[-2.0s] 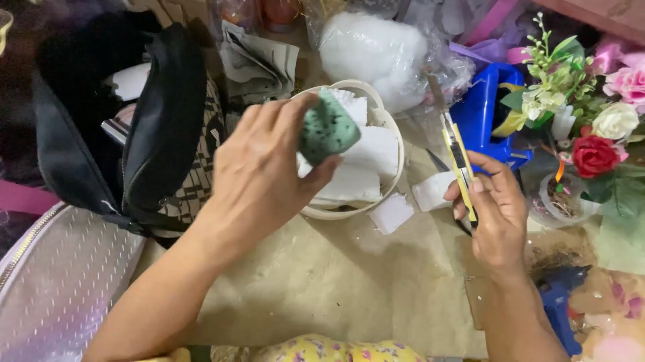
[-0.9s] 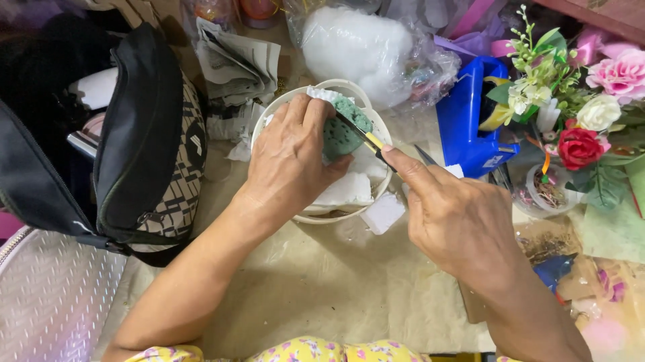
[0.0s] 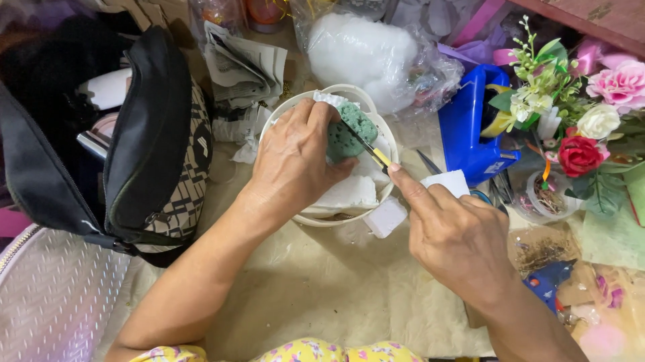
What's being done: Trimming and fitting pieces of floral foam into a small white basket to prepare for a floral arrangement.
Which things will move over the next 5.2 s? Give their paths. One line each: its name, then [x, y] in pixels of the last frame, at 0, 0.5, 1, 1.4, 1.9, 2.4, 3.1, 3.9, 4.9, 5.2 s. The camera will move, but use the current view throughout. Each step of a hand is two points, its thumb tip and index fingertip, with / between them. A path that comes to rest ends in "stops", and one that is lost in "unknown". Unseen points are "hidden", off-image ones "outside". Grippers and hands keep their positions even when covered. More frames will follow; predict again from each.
yellow utility knife: [379, 157] [411, 148] [397, 152] [381, 139] [386, 142] [376, 142] [370, 147] [359, 160] [446, 143] [424, 151]
green floral foam block: [349, 132] [347, 118] [346, 117] [333, 116] [339, 119] [339, 118] [340, 117] [340, 118] [315, 92] [363, 97]
white styrofoam chunk: [446, 184] [446, 184] [446, 184] [446, 184] [446, 184] [446, 184] [446, 184] [446, 184] [446, 184] [423, 192]
left hand: [351, 163]/[331, 122] [356, 143]/[324, 113] [356, 127]/[316, 128] [304, 124]/[289, 92] [338, 144]/[332, 107] [340, 145]/[335, 110] [341, 144]/[332, 112] [340, 144]/[333, 110] [336, 105]/[307, 74] [379, 120]/[360, 78]
right hand: [434, 205]/[394, 170] [463, 193]/[428, 160] [448, 194]/[412, 161] [426, 177]/[395, 146] [435, 183]/[401, 150] [430, 188]/[389, 151] [417, 190]/[380, 157] [403, 198]/[369, 167] [467, 176]/[454, 146] [444, 178]/[431, 151]

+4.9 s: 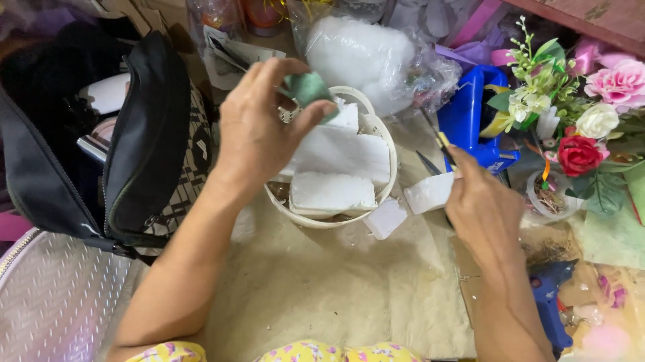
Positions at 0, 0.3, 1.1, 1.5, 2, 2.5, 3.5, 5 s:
yellow utility knife: [443, 144] [422, 152] hidden hidden hidden hidden [438, 174] [400, 168]
green floral foam block: [310, 95] [359, 99] [386, 106] [378, 110] [351, 132] [296, 94] [346, 133] [364, 135]
white styrofoam chunk: [429, 192] [419, 193] [418, 150] stops
small white styrofoam square: [386, 218] [386, 218] [386, 218] [386, 218] [386, 218] [378, 223] [394, 229] [394, 229]
left hand: [332, 107]/[303, 77] [376, 121]/[356, 80] [344, 114]/[339, 67] [326, 126]/[328, 92] [344, 154]/[361, 94] [294, 114]/[307, 61] [341, 153]/[356, 113] [341, 133]/[346, 137]
right hand: [465, 176]/[451, 147] [443, 178]/[429, 152] [393, 104]/[399, 90] [378, 116]/[386, 100] [365, 141]/[354, 105] [382, 198]/[384, 194] [449, 189]/[434, 165] [441, 206]/[415, 167]

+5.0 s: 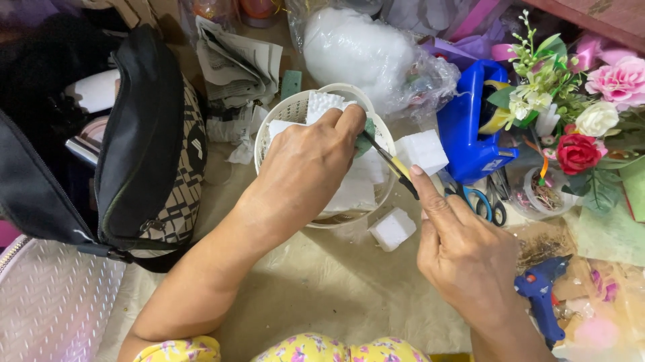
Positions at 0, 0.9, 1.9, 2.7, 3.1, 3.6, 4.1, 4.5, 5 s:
yellow utility knife: [400, 170] [384, 176] [409, 173] stops
green floral foam block: [364, 137] [350, 135] [290, 93] [295, 94] [293, 98] [294, 101] [296, 102] [300, 104] [299, 111]
left hand: [341, 134]/[345, 138] [341, 133]/[350, 112] [286, 103]/[286, 66] [314, 108]/[293, 78] [305, 111]/[292, 81] [301, 118]/[294, 89] [297, 111]/[294, 100] [297, 113]/[280, 123] [306, 105]/[299, 85]
right hand: [441, 208]/[416, 169] [420, 208]/[392, 169] [432, 199]/[414, 166] [433, 198]/[416, 167] [432, 196]/[416, 166] stops

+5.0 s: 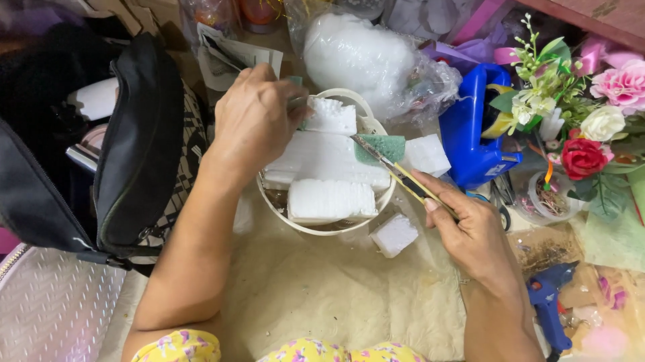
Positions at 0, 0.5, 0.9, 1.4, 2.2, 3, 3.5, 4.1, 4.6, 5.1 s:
yellow utility knife: [406, 179] [409, 177] [434, 169] [436, 123] [397, 103] [386, 115] [387, 127] [388, 119] [412, 122] [395, 168]
green floral foam block: [300, 117] [299, 117] [298, 116] [296, 117] [296, 116] [293, 116] [298, 118] [294, 107] [288, 97] [345, 134]
green floral foam wedge: [380, 149] [380, 149] [380, 149] [380, 149] [379, 122] [370, 128] [365, 128] stops
left hand: [307, 110]/[300, 90] [301, 104]/[303, 93] [302, 106]/[303, 93] [294, 96]/[299, 90] [294, 105]/[295, 88] [286, 110]/[286, 88] [290, 112]/[291, 92] [290, 120]/[291, 102] [283, 100]/[286, 79] [322, 144]/[313, 139]
right hand: [430, 202]/[417, 173] [432, 201]/[419, 172] [451, 196]/[444, 163] [427, 156]/[433, 141] [398, 125]/[398, 102] [388, 133]/[389, 116] [378, 143]/[380, 133] [388, 141]/[383, 122] [413, 148]/[402, 131] [420, 197]/[400, 154]

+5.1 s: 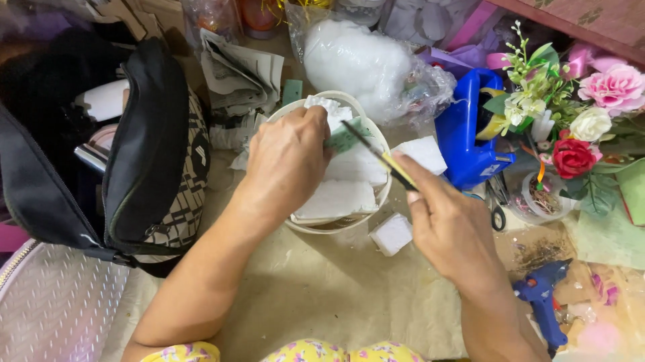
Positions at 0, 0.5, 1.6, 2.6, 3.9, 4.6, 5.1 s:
yellow utility knife: [393, 168] [373, 174] [362, 173] [378, 174] [399, 168] [381, 146] [411, 146]
green floral foam block: [345, 136] [344, 134] [345, 128] [285, 109] [293, 119] stops
left hand: [322, 146]/[313, 140] [299, 143]/[312, 146] [347, 137]/[323, 138] [284, 112]/[278, 103] [287, 115]/[284, 117] [290, 113]/[284, 113] [290, 111]/[286, 112]
right hand: [417, 195]/[398, 154] [410, 207]/[382, 164] [404, 225]/[371, 169] [416, 203]/[386, 165] [431, 196]/[406, 156] [420, 173]/[387, 137] [449, 172]/[420, 138]

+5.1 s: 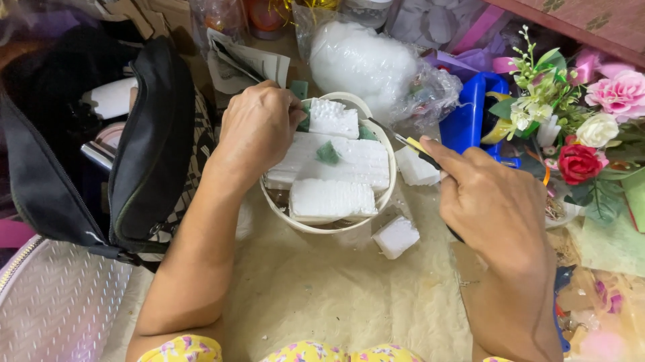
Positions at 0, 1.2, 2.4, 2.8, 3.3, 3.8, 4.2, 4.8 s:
yellow utility knife: [417, 149] [372, 124] [342, 136] [381, 138] [421, 138] [420, 147] [420, 143] [412, 144]
small white basket: [328, 166] [328, 166] [328, 166] [328, 166] [369, 146] [373, 144] [371, 145] [365, 143]
green floral foam block: [302, 121] [296, 118] [296, 121] [331, 106] stops
green floral foam slab: [298, 89] [298, 89] [298, 89] [298, 89] [298, 89] [298, 89] [303, 92] [294, 75]
left hand: [296, 112]/[293, 113] [290, 125]/[283, 112] [273, 113]/[277, 102] [226, 110]/[237, 111] [316, 111]/[305, 122] [273, 95]/[276, 101] [294, 103]/[287, 93] [277, 90]/[276, 55]
right hand: [456, 176]/[426, 141] [415, 153]/[380, 115] [393, 163]/[347, 126] [422, 164]/[388, 129] [446, 166]/[426, 131] [438, 170]/[428, 156] [439, 168]/[427, 149] [428, 166]/[413, 149]

